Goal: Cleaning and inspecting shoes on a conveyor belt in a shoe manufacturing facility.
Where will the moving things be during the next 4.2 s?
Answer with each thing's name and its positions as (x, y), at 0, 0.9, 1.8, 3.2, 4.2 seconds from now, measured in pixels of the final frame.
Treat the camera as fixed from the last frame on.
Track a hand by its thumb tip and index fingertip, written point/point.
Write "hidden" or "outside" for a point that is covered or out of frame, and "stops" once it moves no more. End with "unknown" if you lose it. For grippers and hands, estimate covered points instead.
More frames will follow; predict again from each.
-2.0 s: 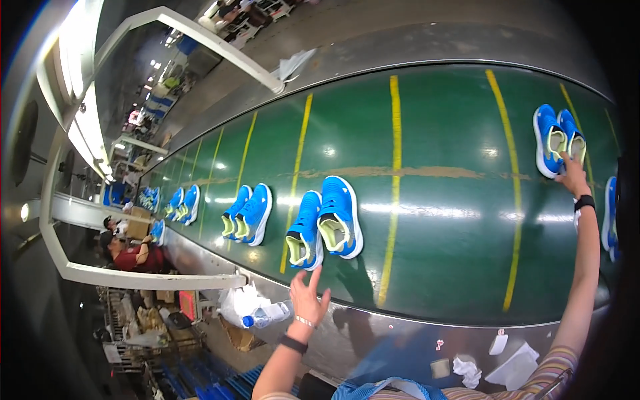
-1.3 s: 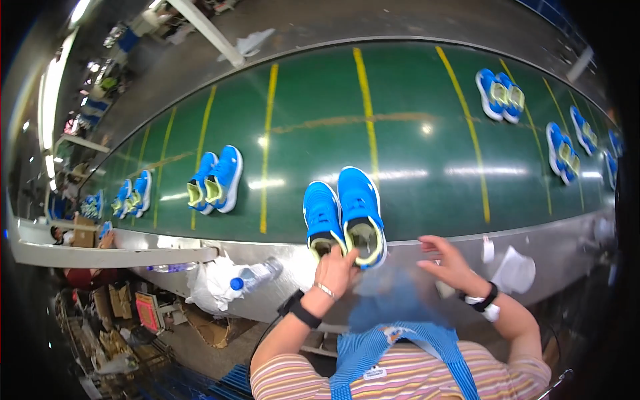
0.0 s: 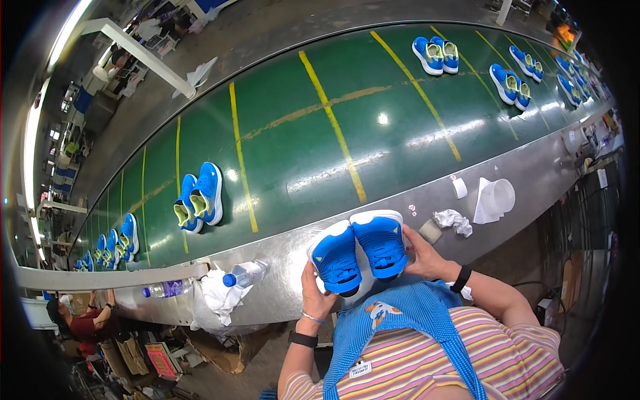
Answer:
blue left sneaker: (335, 258) (334, 254) (329, 251) (305, 253) (315, 261)
blue right sneaker: (380, 243) (375, 235) (372, 229) (361, 224) (348, 246)
left hand: (340, 286)/(312, 258) (328, 271)/(337, 261) (324, 275)/(323, 262) (284, 250)/(297, 242) (314, 266)/(301, 257)
right hand: (397, 270)/(400, 224) (393, 249)/(382, 242) (394, 251)/(385, 233) (379, 210)/(370, 212) (369, 247)/(370, 227)

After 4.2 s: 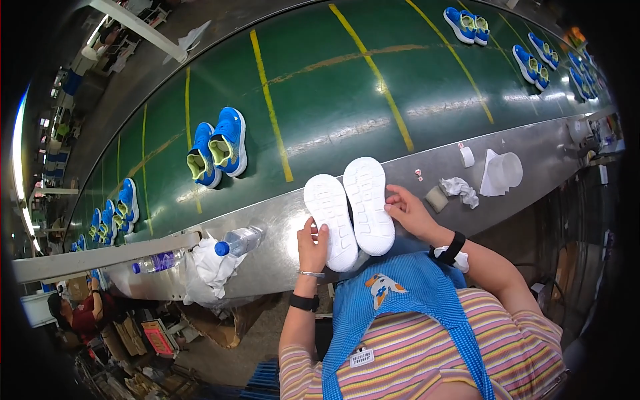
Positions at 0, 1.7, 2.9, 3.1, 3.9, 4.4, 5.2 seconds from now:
blue left sneaker: (330, 222) (267, 244) (313, 227) (320, 212) (433, 51) stops
blue right sneaker: (368, 205) (295, 223) (350, 212) (356, 186) (460, 57) stops
blue left sneaker: (203, 155) (203, 155) (203, 155) (203, 155) (225, 145) (297, 212) (310, 218)
blue right sneaker: (229, 142) (229, 142) (229, 142) (229, 142) (253, 128) (339, 203) (351, 200)
left hand: (327, 227)/(312, 218) (267, 250)/(276, 237) (314, 247)/(305, 236) (311, 230)/(303, 221) (269, 177)/(256, 167) (311, 245)/(287, 227) (303, 233)/(316, 228)
right hand: (385, 208)/(385, 189) (326, 262)/(311, 247) (354, 273)/(329, 260) (359, 251)/(346, 238) (421, 125)/(420, 112) (361, 234)/(367, 199) (378, 217)/(367, 207)

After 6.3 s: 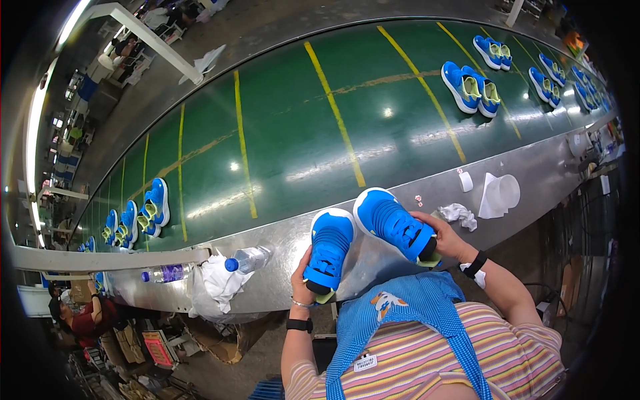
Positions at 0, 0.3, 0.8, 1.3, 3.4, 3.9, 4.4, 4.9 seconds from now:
blue left sneaker: (328, 252) (326, 252) (342, 253) (334, 253) (337, 225) (331, 217) stops
blue right sneaker: (396, 226) (392, 228) (379, 231) (379, 229) (371, 215) stops
left hand: (322, 266)/(310, 245) (318, 274)/(303, 252) (323, 261)/(309, 249) (317, 249)/(315, 240) (333, 250)/(319, 244) (372, 248)/(369, 237) (378, 245)/(375, 233) (375, 239)/(378, 230)
right hand: (417, 242)/(411, 215) (420, 245)/(414, 219) (395, 233)/(397, 213) (389, 225)/(383, 214) (402, 229)/(396, 222) (413, 220)/(409, 212) (398, 229)/(393, 217) (403, 233)/(398, 222)

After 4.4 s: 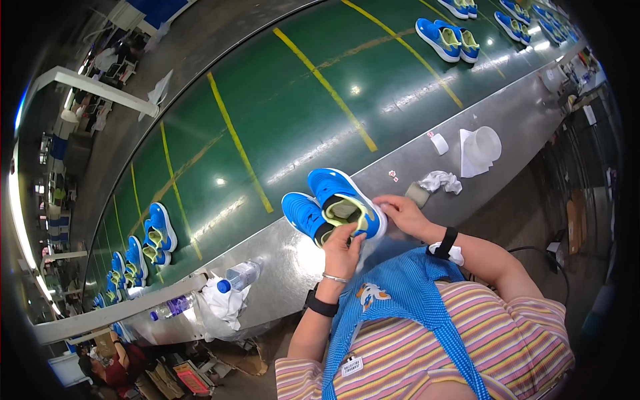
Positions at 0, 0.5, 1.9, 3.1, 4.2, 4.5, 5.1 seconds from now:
blue left sneaker: (305, 217) (305, 217) (353, 31) (329, 23) stops
blue right sneaker: (346, 203) (346, 205) hidden (357, 22) stops
blue left sneaker: (153, 241) (153, 241) (153, 241) (214, 217) (297, 253) (297, 241) (293, 239)
blue right sneaker: (162, 227) (162, 227) (162, 227) (246, 196) (335, 226) (335, 223) (329, 215)
left hand: (360, 234)/(354, 223) (355, 230)/(356, 219) (190, 244)/(178, 238) (262, 243)/(244, 233) (304, 280)/(303, 263) (299, 271)/(303, 254) (300, 266)/(298, 253)
right hand: (378, 212)/(371, 201) (385, 215)/(377, 205) (382, 48)/(367, 31) (544, 256)/(560, 237) (365, 238)/(352, 231) (365, 236)/(353, 230) (357, 233)/(345, 221)

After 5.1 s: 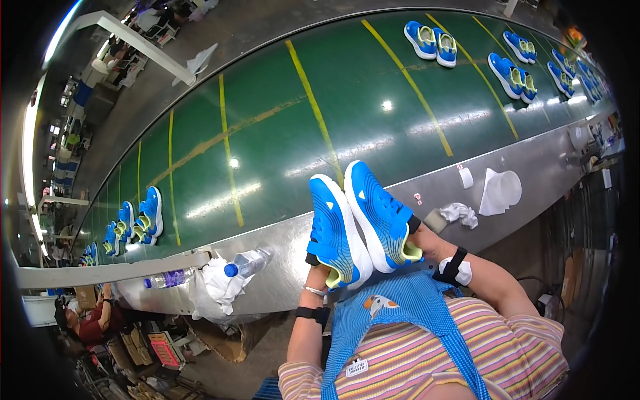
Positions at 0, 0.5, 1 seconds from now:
blue left sneaker: (335, 232) (325, 238) (317, 241)
left hand: (332, 259)/(331, 247) (322, 258)/(310, 240) (317, 272)/(295, 252)
right hand: (398, 239)/(388, 225) (402, 235)/(401, 206) (400, 243)/(394, 215)

